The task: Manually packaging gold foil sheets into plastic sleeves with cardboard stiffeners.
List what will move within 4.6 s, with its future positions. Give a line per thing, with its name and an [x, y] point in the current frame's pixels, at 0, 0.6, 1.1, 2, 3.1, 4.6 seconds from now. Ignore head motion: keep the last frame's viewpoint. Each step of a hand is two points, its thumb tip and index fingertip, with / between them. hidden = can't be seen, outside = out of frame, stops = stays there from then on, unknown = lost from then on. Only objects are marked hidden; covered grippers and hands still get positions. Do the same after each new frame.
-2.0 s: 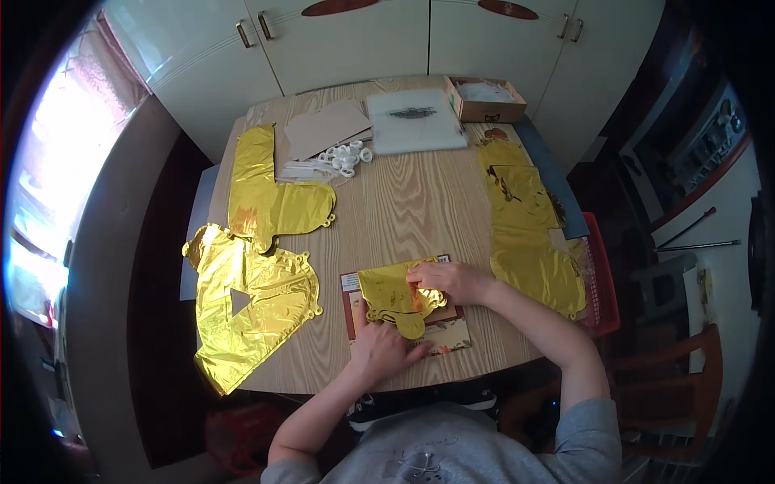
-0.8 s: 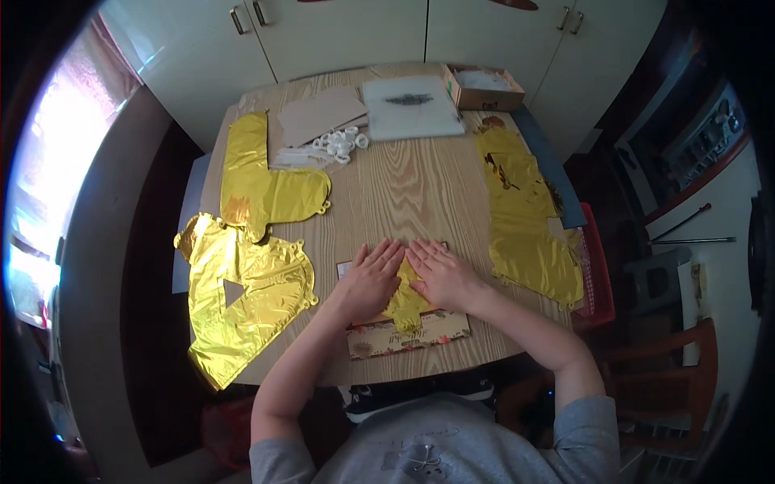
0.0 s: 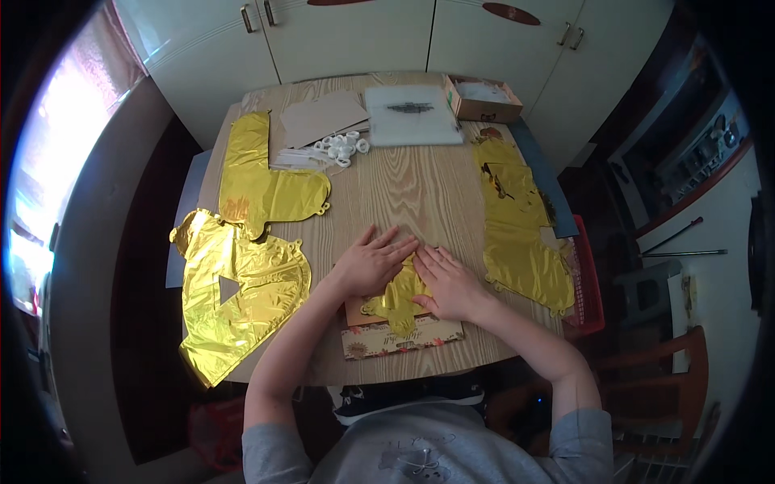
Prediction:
right hand: [415, 298]/[419, 259] [402, 306]/[408, 284] [401, 320]/[403, 290] [400, 289]/[412, 280] [405, 302]/[406, 298] [397, 309]/[394, 300]

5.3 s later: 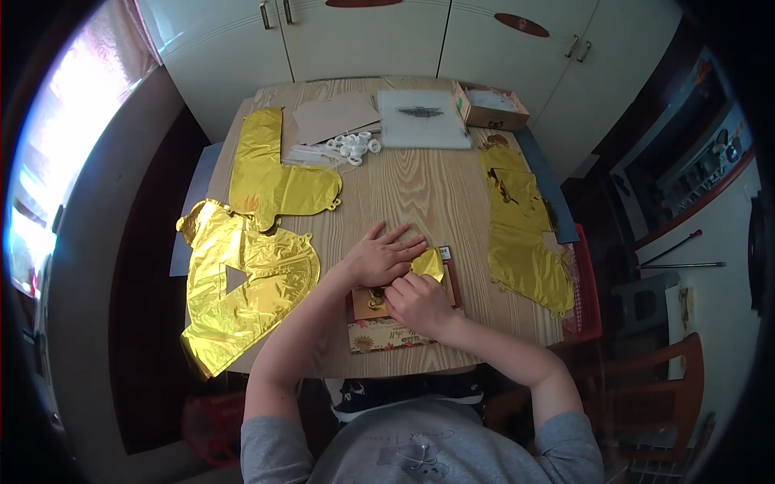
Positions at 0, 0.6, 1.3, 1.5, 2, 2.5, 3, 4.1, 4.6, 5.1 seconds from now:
right hand: [393, 301]/[398, 297] [398, 293]/[401, 292] [397, 314]/[397, 303] [397, 327]/[394, 298] [398, 352]/[397, 307] [402, 345]/[406, 310] [431, 263]/[429, 251] [431, 287]/[434, 241] [431, 289]/[433, 243] [428, 288]/[427, 243]

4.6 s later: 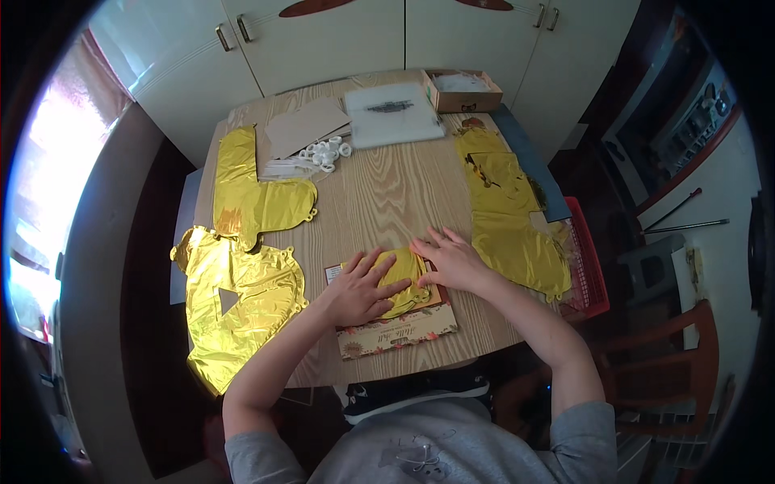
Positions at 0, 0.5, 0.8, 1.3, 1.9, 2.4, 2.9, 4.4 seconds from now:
folded gold foil balloon: [392, 284] [390, 282] [390, 288] [390, 283] [391, 290] [390, 299] [388, 361] [365, 260]
printed cardboard stiffener: [394, 321] [394, 321] [394, 321] [393, 316] [503, 318] [527, 292] [457, 264] [376, 259]
left hand: [391, 302]/[406, 276] [384, 274]/[394, 251] [387, 290]/[404, 265] [389, 291]/[408, 270] [390, 297]/[407, 269] [410, 360]/[408, 300] [363, 389]/[372, 376] [344, 277]/[350, 263]
right hand: [419, 286]/[416, 239] [417, 286]/[411, 240] [415, 299]/[408, 260] [404, 348]/[394, 332] [547, 337]/[537, 329] [564, 308]/[558, 293] [497, 258]/[487, 250] [402, 232]/[404, 207]

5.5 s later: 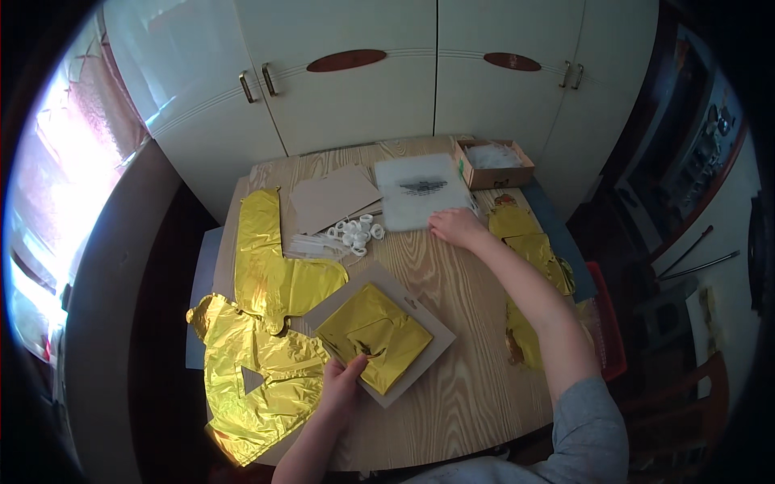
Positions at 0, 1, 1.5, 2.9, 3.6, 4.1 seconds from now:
folded gold foil balloon: [374, 336] [336, 384] [396, 451] [387, 440] [390, 432] [397, 431]
printed cardboard stiffener: [380, 332] [350, 380] [407, 447] [400, 435] [398, 430] [402, 425]
clear plastic sleeve with warning text: [423, 192] [420, 317] [442, 332] [451, 354] [454, 363] [442, 358]
left hand: [362, 356]/[364, 347] [317, 410]/[317, 389] [382, 471]/[384, 458] [375, 458]/[377, 448] [383, 453]/[382, 443] [395, 452]/[394, 442]
right hand: [432, 231]/[437, 224] [432, 378]/[432, 361] [441, 378]/[437, 372] [440, 390]/[438, 385] [436, 395]/[434, 388] [434, 398]/[434, 393]

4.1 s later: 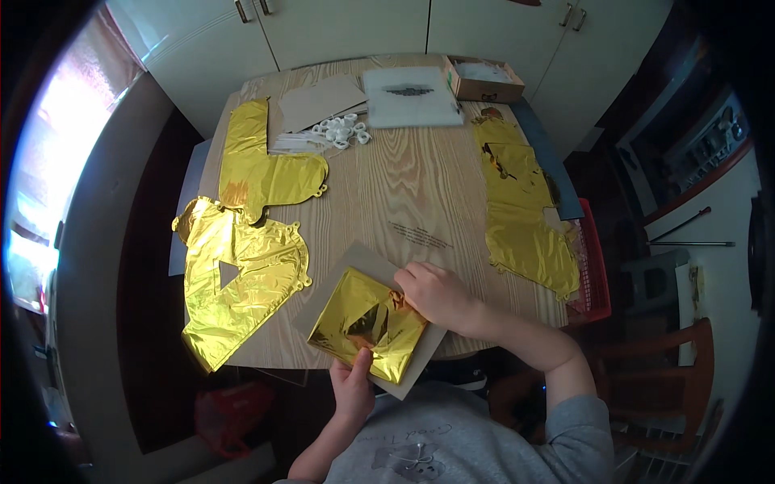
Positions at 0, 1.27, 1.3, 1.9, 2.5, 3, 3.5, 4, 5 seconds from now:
folded gold foil balloon: [368, 325] [367, 344] [364, 341] [366, 327] [363, 317] [362, 296] [367, 291] [395, 236] [403, 209]
printed cardboard stiffener: [373, 319] [370, 336] [368, 334] [368, 321] [364, 309] [365, 289] [368, 284] [399, 234] [406, 206]
clear plastic sleeve with warning text: [418, 246] [367, 318] [366, 317] [368, 317] [364, 309] [365, 289] [368, 284] [399, 234] [406, 206]
left hand: [364, 349]/[365, 339] [372, 385]/[383, 391] [373, 383]/[384, 392] [373, 369]/[385, 376] [364, 365]/[374, 355] [341, 353]/[346, 338] [353, 342]/[365, 326] [323, 275]/[338, 277] [382, 239]/[384, 234]
right hand: [407, 290]/[407, 284] [377, 371]/[374, 366] [376, 375]/[373, 368] [384, 380]/[373, 364] [383, 359]/[374, 344] [387, 340]/[382, 321] [389, 329]/[386, 317] [429, 258]/[423, 251] [437, 226]/[439, 226]

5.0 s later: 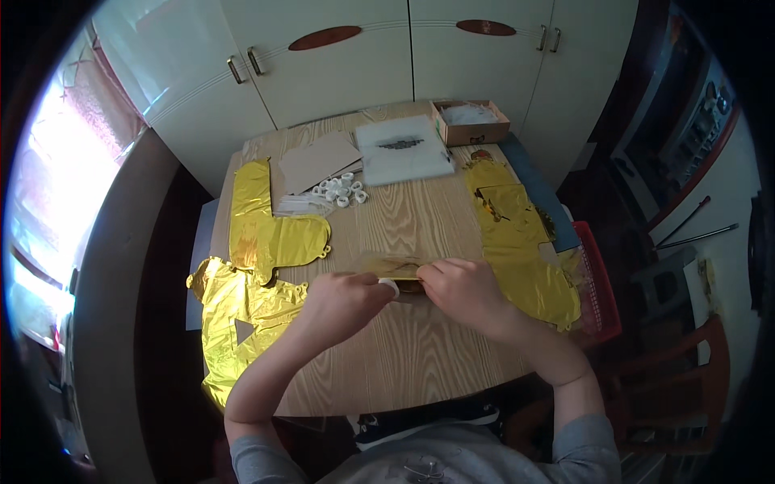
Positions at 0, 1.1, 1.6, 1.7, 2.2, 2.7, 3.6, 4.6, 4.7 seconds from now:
folded gold foil balloon: [400, 269] [412, 298] [412, 299] [414, 297] [413, 300] [414, 302] [426, 322] [431, 334] [431, 334]
printed cardboard stiffener: [402, 266] [415, 293] [414, 293] [415, 291] [414, 294] [416, 296] [425, 316] [429, 329] [428, 329]
clear plastic sleeve with warning text: [402, 266] [415, 293] [414, 293] [415, 291] [414, 294] [416, 296] [425, 316] [429, 329] [428, 329]
left hand: [382, 299]/[384, 294] [425, 380]/[417, 342] [314, 256]/[311, 256] [312, 236]/[309, 235] [314, 245]/[309, 241] [375, 362]/[371, 359] [388, 373]/[389, 361] [383, 401]/[389, 385] [381, 403]/[389, 385]
right hand: [432, 282]/[434, 282] [430, 334]/[429, 327] [420, 344]/[411, 331] [422, 345]/[414, 332] [422, 342]/[420, 337] [425, 337]/[423, 332] [450, 355]/[447, 349] [402, 399]/[405, 398] [400, 400]/[404, 396]

